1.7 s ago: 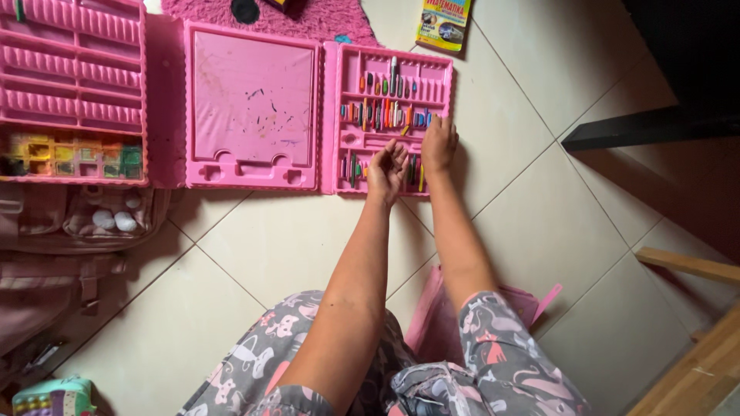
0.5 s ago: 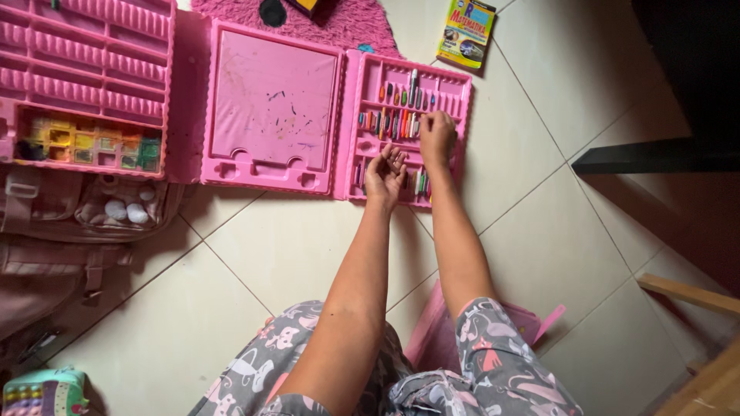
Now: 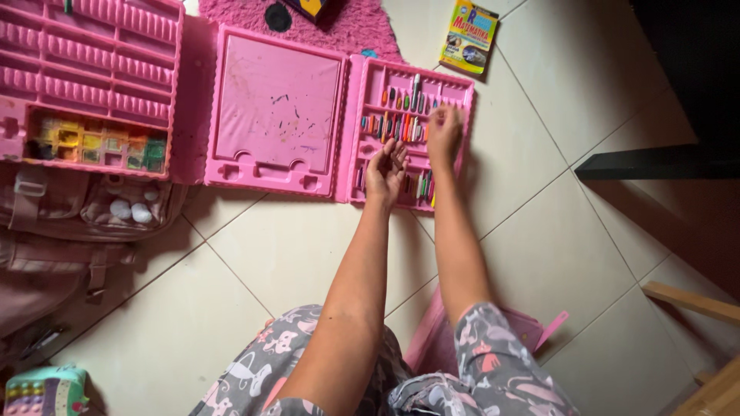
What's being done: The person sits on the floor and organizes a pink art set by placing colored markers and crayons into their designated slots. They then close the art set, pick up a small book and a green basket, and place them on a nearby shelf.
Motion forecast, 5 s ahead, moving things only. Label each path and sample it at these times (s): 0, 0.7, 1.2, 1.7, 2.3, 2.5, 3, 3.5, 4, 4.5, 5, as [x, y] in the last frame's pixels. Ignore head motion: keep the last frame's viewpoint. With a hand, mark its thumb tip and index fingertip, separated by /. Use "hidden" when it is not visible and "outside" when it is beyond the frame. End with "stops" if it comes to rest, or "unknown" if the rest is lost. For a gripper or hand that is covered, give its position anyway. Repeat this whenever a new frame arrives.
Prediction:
pink folding art set case: [279, 110] [279, 110] [279, 110] [279, 110] [273, 114] [272, 104] [295, 93] [282, 97] [292, 88] [300, 103] [280, 101]
left hand: [380, 150]/[392, 139] [381, 147]/[391, 137] [362, 131]/[370, 121] [211, 158]/[174, 169] [150, 135]/[144, 135] [206, 152]/[201, 126] [290, 156]/[293, 131] [329, 158]/[328, 121] [292, 144]/[300, 108] [267, 149]/[264, 105] [246, 137]/[234, 105]
right hand: [430, 110]/[432, 113] [448, 106]/[451, 102] [460, 144]/[475, 144] [334, 145]/[338, 130] [306, 151]/[307, 140] [329, 122]/[318, 110] [358, 127]/[358, 112] [420, 138]/[435, 125] [471, 160]/[474, 161] [462, 142]/[465, 145] [370, 142]/[368, 127]

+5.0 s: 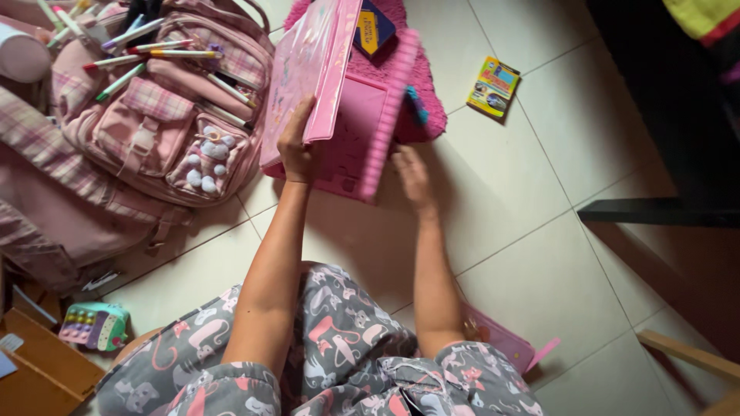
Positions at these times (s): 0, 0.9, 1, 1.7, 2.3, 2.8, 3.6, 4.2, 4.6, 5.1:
pink folding art set case: [335, 110] [334, 115] [337, 116] [349, 127] [453, 162] [491, 200] [475, 156] stops
pink art set box with strap: [499, 341] [499, 341] [499, 341] [499, 341] [499, 341] [472, 368] [526, 335] [514, 207] [506, 198] [516, 206]
left hand: [312, 123]/[310, 97] [364, 182]/[369, 153] [359, 179]/[365, 155] [303, 137]/[297, 147] [412, 162]/[403, 151] [462, 265]/[455, 254] [494, 315]/[488, 304] [471, 185]/[470, 160] [454, 188]/[444, 151] [369, 147]/[363, 130]
right hand: [399, 157]/[398, 147] [383, 149]/[387, 139] [383, 154]/[389, 145] [399, 170]/[398, 172] [470, 217]/[459, 224] [529, 344]/[535, 350] [553, 372]/[539, 371] [524, 255]/[522, 258] [494, 220]/[517, 211] [407, 196]/[412, 183]

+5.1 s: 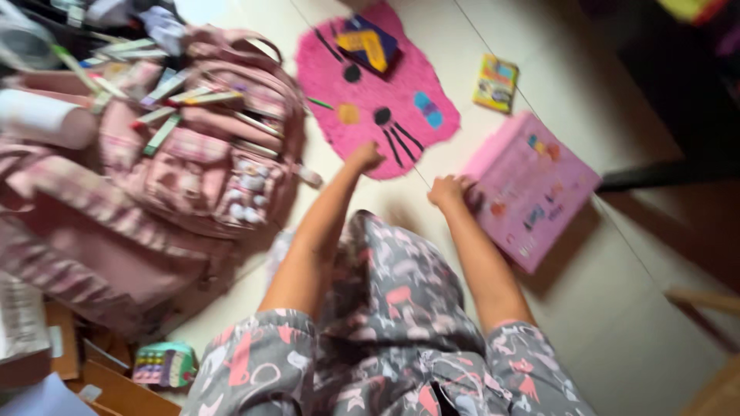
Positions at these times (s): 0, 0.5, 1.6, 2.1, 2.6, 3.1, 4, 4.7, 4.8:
pink folding art set case: [495, 148] [495, 148] [495, 148] [495, 148] [495, 148] [495, 148] [495, 148] [482, 170] [483, 167]
yellow math book: [496, 83] [496, 83] [496, 83] [496, 83] [496, 83] [489, 83] [416, 45] [400, 56] [400, 56]
blue and yellow book: [368, 44] [368, 44] [368, 44] [369, 61] [366, 70] [400, 70] [409, 90] [394, 109] [394, 109]
green crayon: [320, 104] [320, 104] [351, 69] [390, 57] [404, 84] [492, 106] hidden [602, 207] [593, 231]
left hand: [390, 156]/[380, 140] [356, 138]/[354, 130] [328, 154]/[306, 102] [324, 141]/[308, 105] [375, 80]/[341, 70] [393, 71]/[380, 57] [402, 67]/[396, 57] [495, 173]/[477, 151] [499, 184]/[476, 160]
right hand: [432, 196]/[434, 183] [339, 169]/[342, 164] [346, 69]/[349, 70] [377, 64]/[398, 58] [394, 79]/[402, 82] [483, 92]/[489, 112] [432, 103]/[441, 97] [593, 201]/[596, 202] [586, 217]/[584, 217]

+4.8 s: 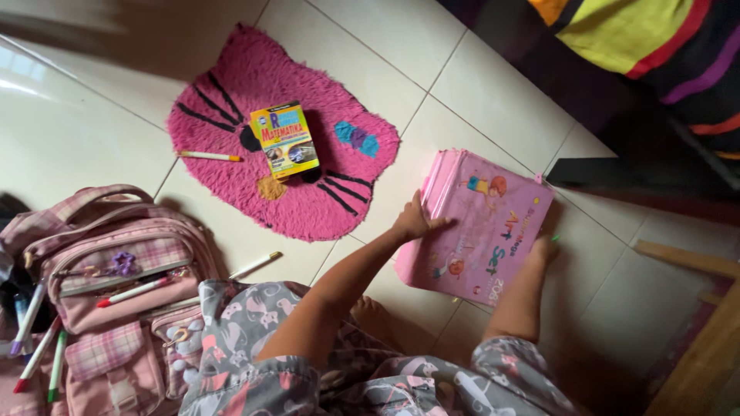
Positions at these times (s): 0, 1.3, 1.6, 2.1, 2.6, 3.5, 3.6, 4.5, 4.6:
pink folding art set case: [425, 208] hidden hidden [403, 245] [403, 245] [403, 245] [403, 245] [390, 237] [387, 233]
pink art set box with strap: [480, 229] [391, 156] [391, 154] [396, 151] [400, 156] [411, 157] [412, 157] [404, 152] [400, 147]
green crayon: [555, 238] [461, 171] [455, 167] [438, 198] [420, 232] hidden hidden hidden hidden
left hand: [447, 223]/[416, 190] [403, 210]/[413, 173] [406, 233]/[433, 202] [425, 212]/[443, 189] [432, 224]/[437, 202] [453, 218]/[453, 205] [458, 218]/[456, 208] [364, 175]/[335, 162] [358, 176]/[335, 168]
right hand: [545, 220]/[543, 216] [451, 162]/[443, 161] [448, 157]/[439, 158] [461, 197]/[464, 187] [418, 240]/[412, 241] [441, 220]/[442, 223] [445, 221]/[449, 223] [458, 188]/[454, 183] [443, 191]/[441, 186]

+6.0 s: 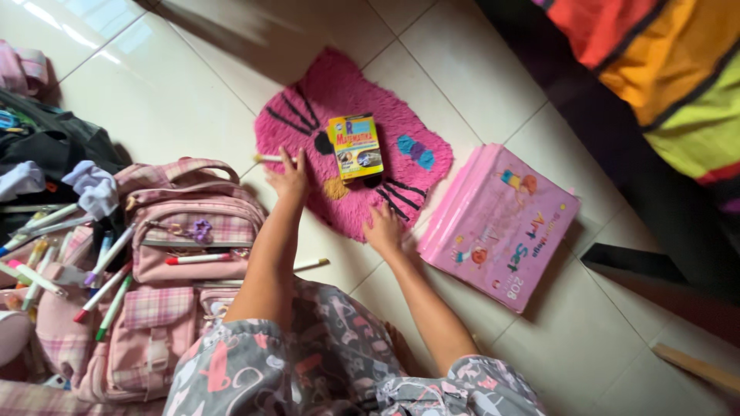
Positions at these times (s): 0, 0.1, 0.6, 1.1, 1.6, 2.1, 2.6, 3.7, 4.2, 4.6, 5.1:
yellow math book: [355, 147] [355, 147] [354, 132] [341, 119] [284, 39] outside [257, 6] hidden outside outside outside
blue and yellow book: hidden hidden hidden [323, 124] [245, 43] outside [203, 7] hidden hidden outside outside
white marker with yellow cap: [273, 158] [267, 142] [253, 140] [249, 138] [249, 138] [249, 138] [249, 138] hidden hidden hidden hidden
left hand: [300, 175]/[301, 149] [291, 159]/[296, 136] [317, 154]/[306, 147] [339, 138]/[327, 132] [256, 55]/[262, 50] outside [246, 6]/[233, 17] unknown
right hand: [365, 219]/[375, 199] [365, 197]/[381, 184] [341, 149]/[367, 146] [347, 137]/[353, 145] [335, 46]/[309, 49] [307, 2]/outside [290, 28]/[260, 30] unknown

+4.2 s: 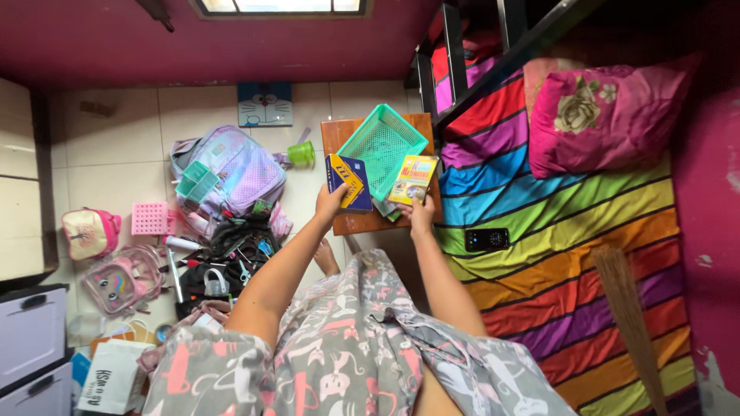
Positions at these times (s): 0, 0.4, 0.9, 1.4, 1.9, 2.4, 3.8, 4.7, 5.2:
yellow math book: [413, 180] [402, 147] [399, 135] [400, 128] [400, 128] [400, 116] [352, 101] [363, 109] [359, 132]
blue and yellow book: [349, 183] [343, 168] [358, 176] [381, 149] [392, 140] [385, 129] [344, 124] [347, 121] [348, 148]
green plastic basket: [382, 153] [382, 153] [382, 153] [382, 153] [376, 160] [368, 139] [329, 141] [325, 148] [317, 163]
small lilac cartoon notebook: hidden hidden hidden hidden hidden hidden [421, 131] [326, 142] [325, 157]
left hand: [345, 184]/[340, 188] [339, 173]/[336, 176] [356, 179]/[353, 180] [379, 159]/[368, 160] [368, 181]/[360, 184] [344, 157]/[343, 158] [313, 169]/[312, 166] [303, 186]/[298, 178] [293, 196]/[289, 188]
right hand: [413, 192]/[413, 187] [409, 150]/[408, 142] [409, 132]/[412, 123] [388, 153]/[384, 153] [403, 143]/[415, 133] [410, 165]/[417, 152] [419, 122]/[425, 120] [337, 151]/[344, 129] [380, 150]/[393, 141]

